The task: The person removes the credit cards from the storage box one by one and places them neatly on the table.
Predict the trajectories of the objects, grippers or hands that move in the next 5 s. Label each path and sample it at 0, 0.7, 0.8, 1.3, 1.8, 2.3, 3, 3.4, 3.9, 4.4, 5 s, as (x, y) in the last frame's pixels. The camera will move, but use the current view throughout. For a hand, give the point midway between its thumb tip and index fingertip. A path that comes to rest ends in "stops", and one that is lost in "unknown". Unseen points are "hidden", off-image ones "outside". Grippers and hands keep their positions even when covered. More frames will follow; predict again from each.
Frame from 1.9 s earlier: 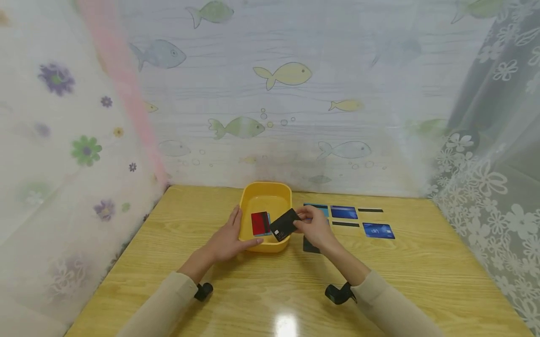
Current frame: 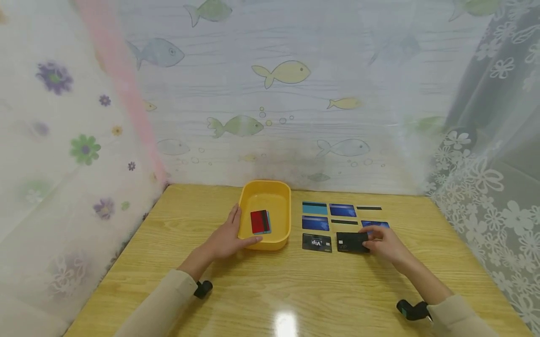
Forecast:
right hand: (358, 238) (354, 240) (353, 241) (352, 243) (352, 242) (333, 222) (290, 215) (270, 216) (256, 215) (257, 218) (256, 220)

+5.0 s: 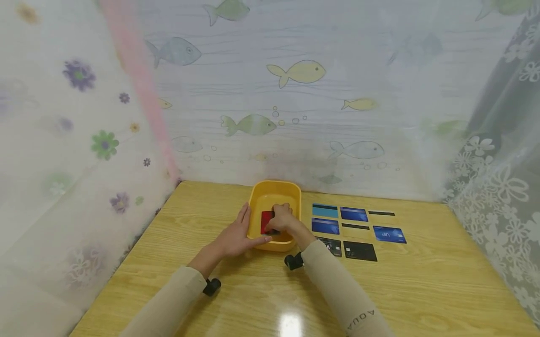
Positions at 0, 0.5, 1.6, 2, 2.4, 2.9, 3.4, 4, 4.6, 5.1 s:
red card with black stripe: (270, 222) (270, 221) (274, 221) (283, 222) (290, 223) (298, 225) (309, 225) (348, 234) (390, 245) (398, 252)
right hand: (266, 220) (265, 220) (274, 213) (283, 213) (292, 214) (299, 221) (312, 221) (350, 231) (392, 241) (401, 247)

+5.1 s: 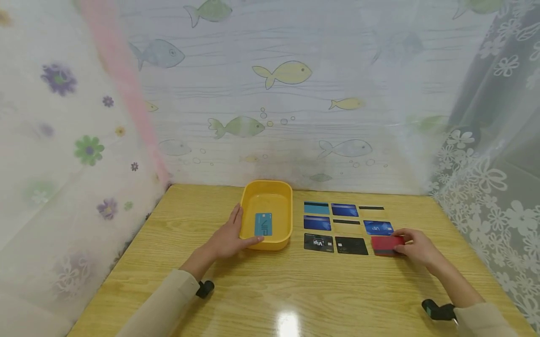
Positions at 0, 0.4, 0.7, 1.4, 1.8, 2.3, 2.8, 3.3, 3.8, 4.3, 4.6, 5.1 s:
right hand: (391, 240) (390, 241) (390, 242) (389, 243) (389, 244) (383, 233) (355, 224) (332, 218) (308, 215) (282, 218) (276, 217) (268, 215)

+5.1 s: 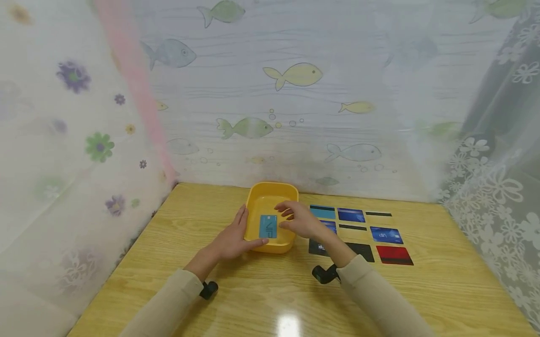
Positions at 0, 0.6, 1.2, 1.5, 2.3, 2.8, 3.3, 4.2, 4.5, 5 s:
light blue VIP card: (268, 227) (268, 227) (265, 226) (265, 227) (275, 222) (293, 221) (306, 224) (326, 261) (326, 263) (325, 268)
right hand: (274, 217) (262, 218) (262, 224) (264, 228) (274, 213) (294, 210) (309, 215) (329, 255) (329, 260) (327, 265)

